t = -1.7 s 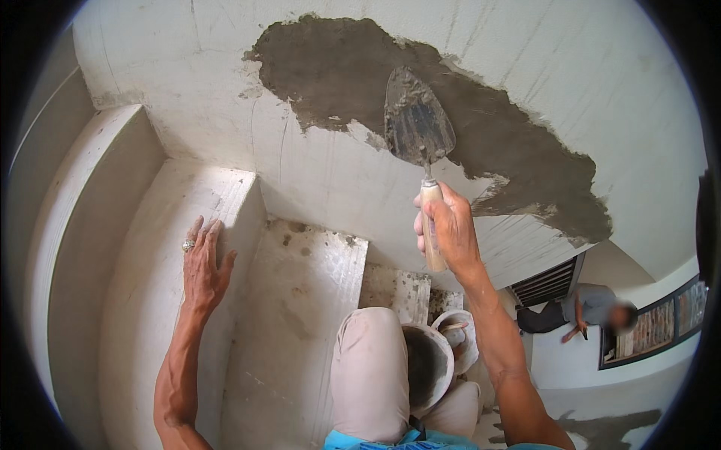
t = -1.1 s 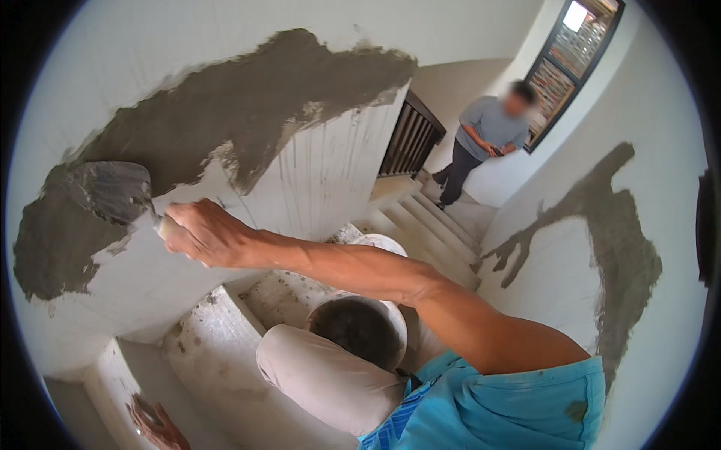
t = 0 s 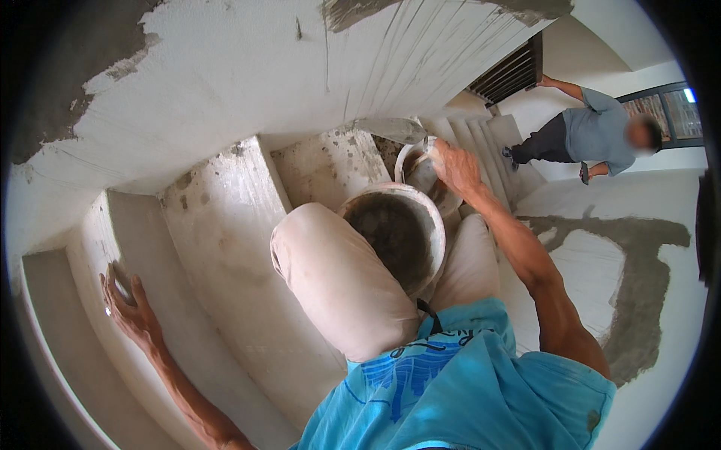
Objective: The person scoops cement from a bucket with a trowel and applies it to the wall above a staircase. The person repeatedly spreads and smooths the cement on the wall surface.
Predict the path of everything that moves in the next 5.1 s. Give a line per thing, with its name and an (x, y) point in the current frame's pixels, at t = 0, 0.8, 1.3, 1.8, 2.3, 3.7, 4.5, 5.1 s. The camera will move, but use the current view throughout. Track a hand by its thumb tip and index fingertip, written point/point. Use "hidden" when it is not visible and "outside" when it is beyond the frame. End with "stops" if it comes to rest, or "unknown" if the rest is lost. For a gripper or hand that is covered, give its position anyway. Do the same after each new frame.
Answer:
wooden-handled steel trowel: (402, 132) (428, 160) (403, 165) (356, 148) (335, 134) hidden hidden hidden
pinkish-white bucket of cement: (391, 240) (391, 240) (389, 238) (385, 217) (383, 188) stops
left hand: (132, 279)/(110, 267) (133, 283)/(108, 267) (135, 283)/(106, 263) (136, 279)/(111, 263) (139, 282)/(111, 264) (153, 276)/(120, 261) (158, 274)/(122, 260) (159, 274)/(122, 260)
right hand: (438, 166)/(440, 148) (443, 194)/(439, 191) (430, 210)/(420, 198) (398, 173)/(394, 160) (384, 146)/(376, 134) unknown

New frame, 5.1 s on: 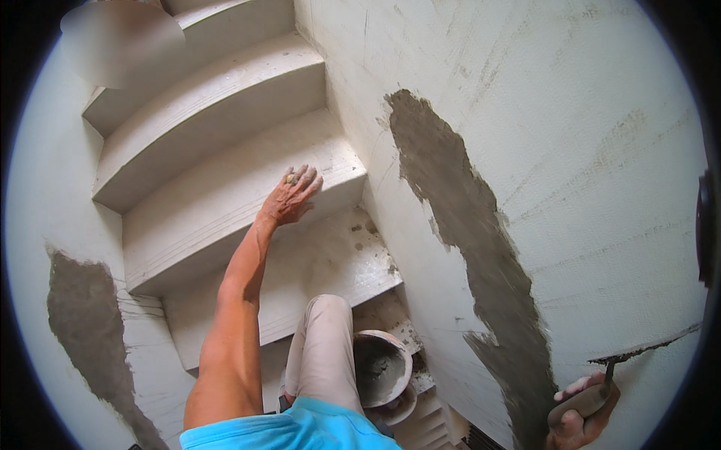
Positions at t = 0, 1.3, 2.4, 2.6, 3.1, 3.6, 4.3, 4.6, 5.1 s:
wooden-handled steel trowel: (625, 357) (636, 355) (632, 337) (631, 333) (623, 317) (614, 310) (404, 382) (395, 397) (373, 375)
left hand: (310, 208)/(321, 178) (312, 204)/(315, 170) (326, 197)/(328, 168) (329, 194)/(331, 166) (317, 195)/(318, 167) (312, 198)/(317, 169) (313, 199)/(319, 171) (308, 189)/(312, 163) (312, 180)/(317, 154)
right hand: (574, 404)/(568, 407) (577, 416)/(605, 362) (583, 407)/(590, 385) (594, 389)/(586, 382) (570, 389)/(612, 336) (559, 391)/(594, 340) (416, 433)/(427, 412) (398, 435)/(393, 423) (374, 412)/(386, 400)

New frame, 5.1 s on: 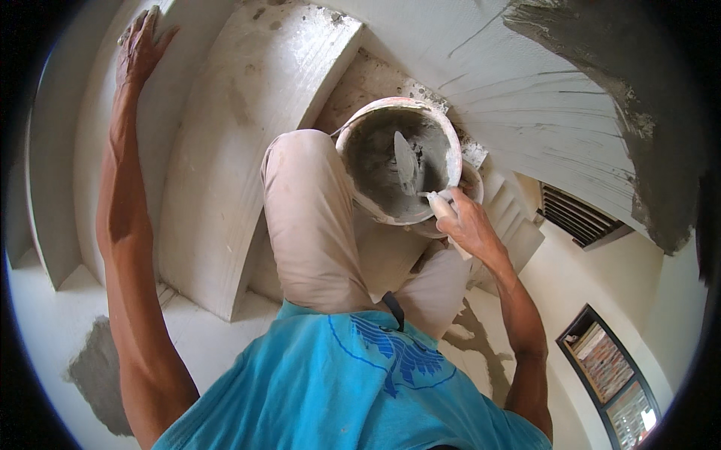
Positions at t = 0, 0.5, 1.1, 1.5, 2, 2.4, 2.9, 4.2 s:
wooden-handled steel trowel: (410, 171) (397, 163) (381, 170) (387, 180) (399, 183) (435, 190) (429, 197) (442, 185)
right hand: (442, 224)/(446, 198) (430, 201)/(433, 185) (417, 199)/(416, 189) (431, 208)/(420, 192) (445, 218)/(437, 200) (453, 229)/(464, 222) (451, 237)/(454, 230) (435, 224)/(431, 205)

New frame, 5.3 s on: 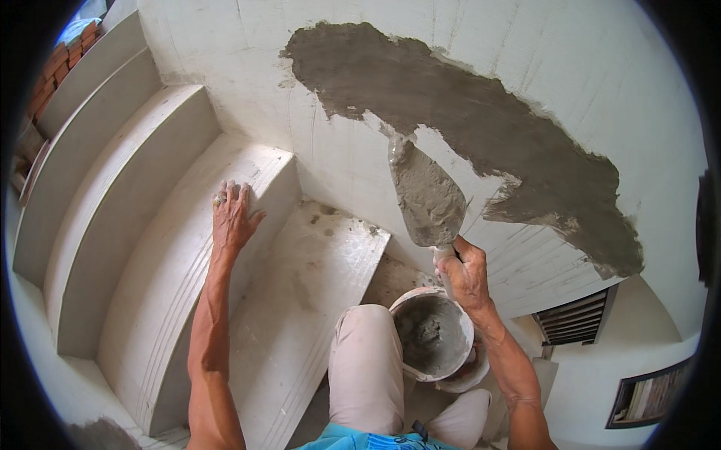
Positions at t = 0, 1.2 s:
wooden-handled steel trowel: (431, 206) (390, 179)
left hand: (262, 215)/(244, 185) (400, 222)/(402, 226)
right hand: (444, 261)/(444, 258) (396, 232)/(423, 192)

